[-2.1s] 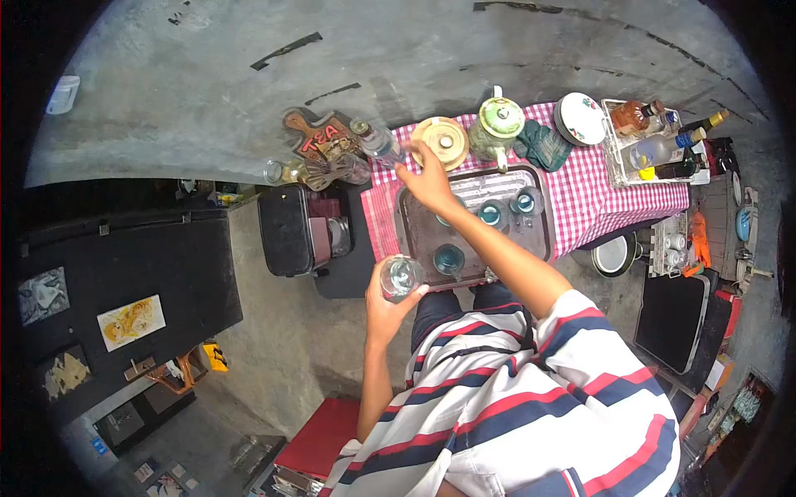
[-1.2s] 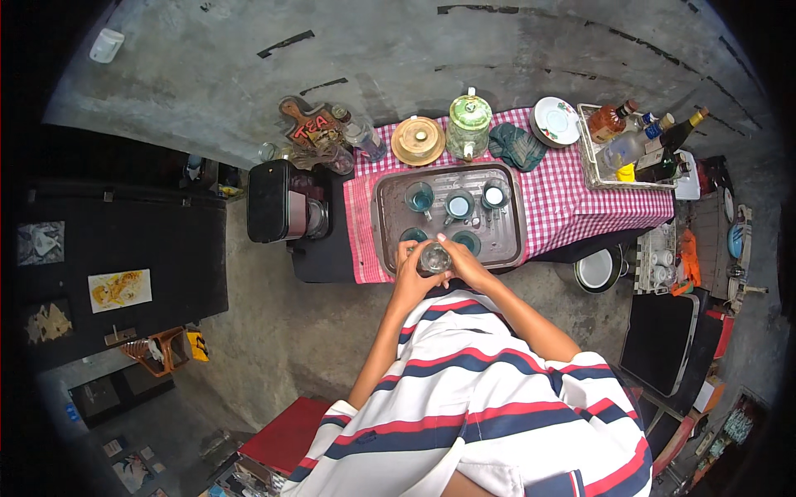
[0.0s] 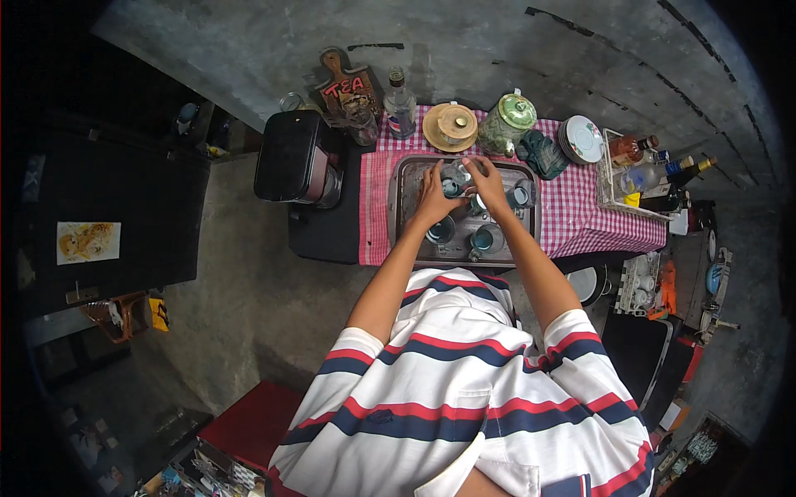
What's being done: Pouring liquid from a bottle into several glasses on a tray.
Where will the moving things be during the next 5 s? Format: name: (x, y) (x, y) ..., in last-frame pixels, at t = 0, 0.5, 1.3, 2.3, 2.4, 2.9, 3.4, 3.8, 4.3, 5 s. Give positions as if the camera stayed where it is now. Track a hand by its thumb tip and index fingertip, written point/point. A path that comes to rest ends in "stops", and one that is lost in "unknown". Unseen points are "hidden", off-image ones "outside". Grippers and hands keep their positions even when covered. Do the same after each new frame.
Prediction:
right hand: (464, 160)/(465, 159) (458, 163)/(463, 157) (453, 170)/(462, 160) (450, 175)/(460, 163) (449, 176)/(460, 163) (448, 179)/(459, 164) (447, 179)/(459, 163) (446, 180)/(459, 164) (444, 185)/(458, 166) (443, 187)/(457, 167)

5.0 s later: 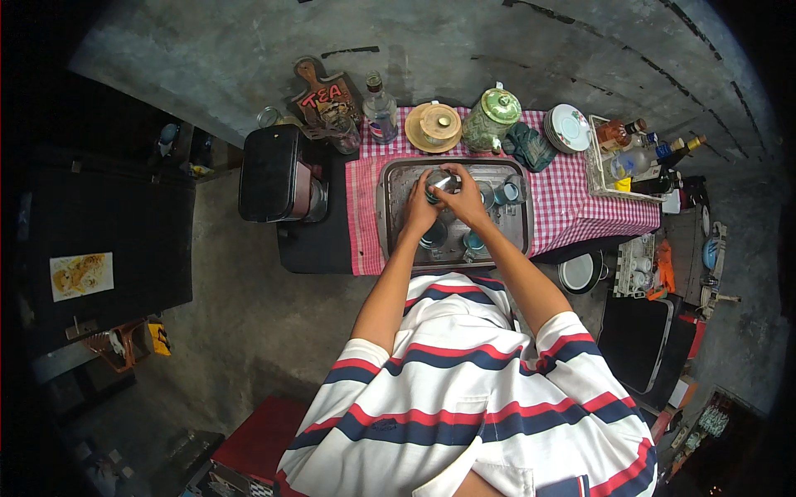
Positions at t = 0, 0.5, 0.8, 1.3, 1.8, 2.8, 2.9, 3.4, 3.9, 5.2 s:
clear drinking glass: (443, 184) (440, 185) (443, 186) (436, 188) (445, 186) (472, 170) (468, 173) (466, 178) (461, 187) (407, 183)
left hand: (442, 202)/(430, 167) (438, 205)/(427, 170) (440, 203)/(429, 169) (442, 199)/(424, 172) (441, 200)/(421, 169) (445, 193)/(427, 151) (451, 193)/(434, 147) (477, 198)/(472, 150) (474, 201)/(465, 172) (428, 187)/(409, 169)
right hand: (431, 190)/(443, 169) (429, 195)/(443, 172) (431, 195)/(447, 171) (431, 198)/(438, 168) (440, 197)/(452, 168) (453, 183)/(471, 154) (452, 186)/(468, 157) (468, 182)/(474, 164) (481, 184)/(467, 180) (463, 202)/(472, 230)

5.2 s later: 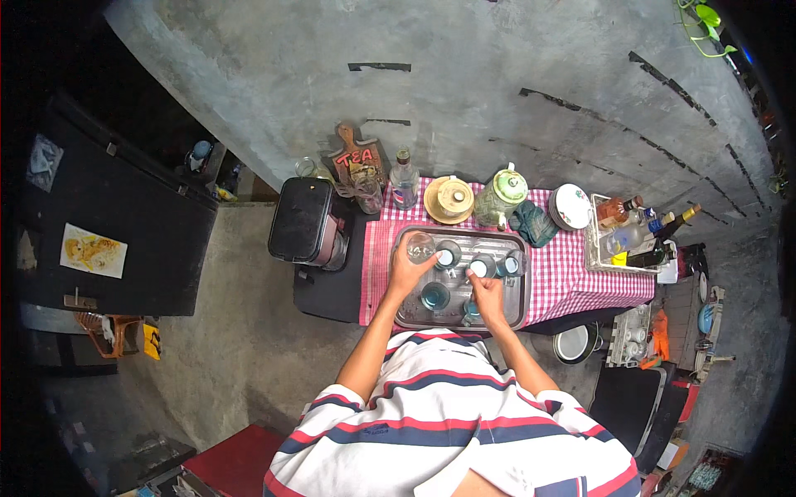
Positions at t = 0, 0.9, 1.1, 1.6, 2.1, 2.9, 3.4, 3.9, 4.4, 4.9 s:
clear drinking glass: (420, 248) (416, 270) (415, 274) (412, 283) (409, 283) (406, 286) (394, 295) (384, 299) (376, 298) (382, 289)
clear glass bottle with red and blue label: (403, 183) (403, 183) (403, 183) (403, 183) (403, 183) (403, 183) (403, 183) (407, 180) (409, 179) (422, 137)
left hand: (439, 254)/(424, 236) (433, 278)/(422, 259) (432, 282)/(421, 263) (428, 290)/(417, 269) (426, 291)/(415, 269) (424, 293)/(411, 270) (412, 300)/(397, 280) (402, 302)/(385, 285) (395, 300)/(375, 284) (404, 296)/(385, 274)
right hand: (468, 271)/(473, 297) (447, 296)/(456, 292) (448, 299)/(452, 299) (442, 296)/(443, 297) (440, 294)/(443, 297) (430, 233)/(426, 238) (410, 208)/(425, 174) (400, 202)/(413, 175) (400, 197)/(412, 174) (405, 158)/(423, 128)

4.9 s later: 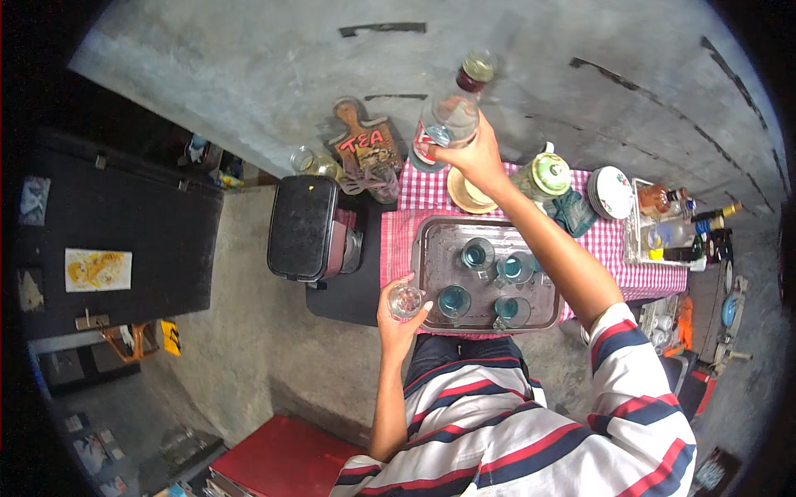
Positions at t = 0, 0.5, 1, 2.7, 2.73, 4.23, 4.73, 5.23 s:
clear drinking glass: (405, 301) (438, 298) (466, 307) (714, 407) (714, 402) (692, 309) (696, 322) (695, 325)
clear glass bottle with red and blue label: (449, 121) (741, 171) hidden hidden hidden (779, 276) stops
left hand: (430, 307)/(408, 282) (468, 308)/(443, 271) (500, 322)/(480, 275) (710, 430)/(751, 344) (710, 426)/(750, 341) (691, 347)/(712, 266) (700, 365)/(712, 279) (698, 369)/(712, 283)
right hand: (426, 146)/(448, 106) (687, 164)/(670, 63) unknown

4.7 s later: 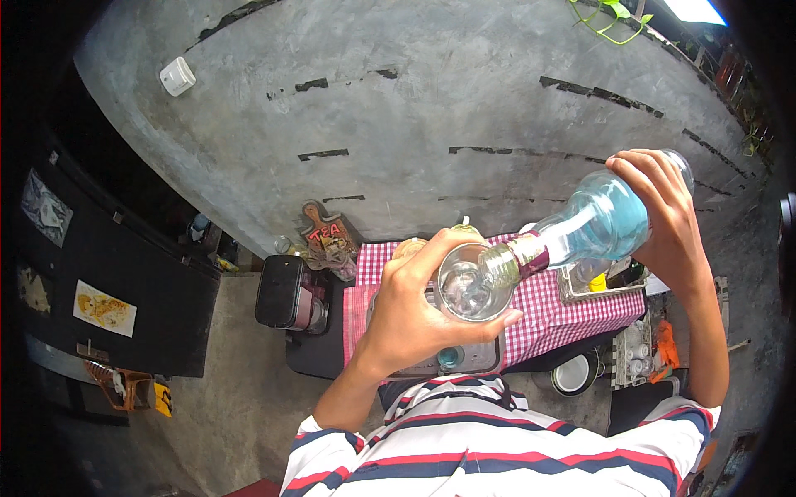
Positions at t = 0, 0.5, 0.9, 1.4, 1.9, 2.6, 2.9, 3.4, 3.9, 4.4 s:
clear drinking glass: (473, 283) (473, 285) (473, 284) (463, 296) (398, 318) (369, 381) (362, 380) (348, 369) (359, 360) (396, 365)
clear glass bottle with red and blue label: (592, 225) (593, 225) (587, 229) (579, 235) (499, 257) (372, 244) (369, 248) (370, 255) stops
left hand: (508, 318)/(479, 253) (507, 322)/(478, 255) (506, 320)/(478, 255) (495, 329)/(468, 259) (432, 338)/(404, 291) (387, 390)/(370, 364) (377, 392)/(368, 365) (361, 382)/(353, 354) (374, 372)/(363, 344) (411, 370)/(394, 347)

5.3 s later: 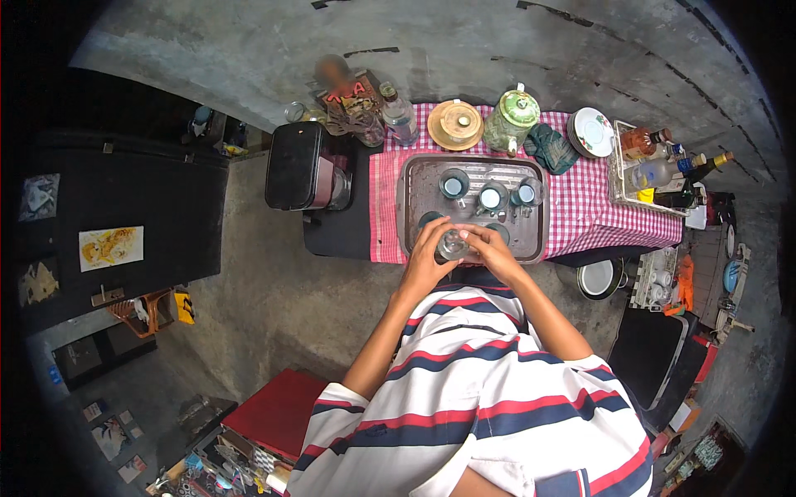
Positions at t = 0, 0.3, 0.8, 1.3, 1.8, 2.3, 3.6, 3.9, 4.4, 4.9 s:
clear drinking glass: (453, 245) (446, 239) (446, 225) (450, 218) (448, 217) (445, 221) (444, 226) stops
left hand: (459, 259)/(453, 225) (448, 257)/(447, 220) (441, 249)/(430, 206) (439, 241)/(431, 208) (433, 232)/(430, 210) (427, 222)/(429, 212) stops
right hand: (462, 234)/(454, 231) (458, 232)/(453, 223) (456, 222)/(463, 210) (449, 220)/(463, 203) (442, 225)/(455, 202) (439, 230)/(451, 204) (437, 238)/(444, 209) stops

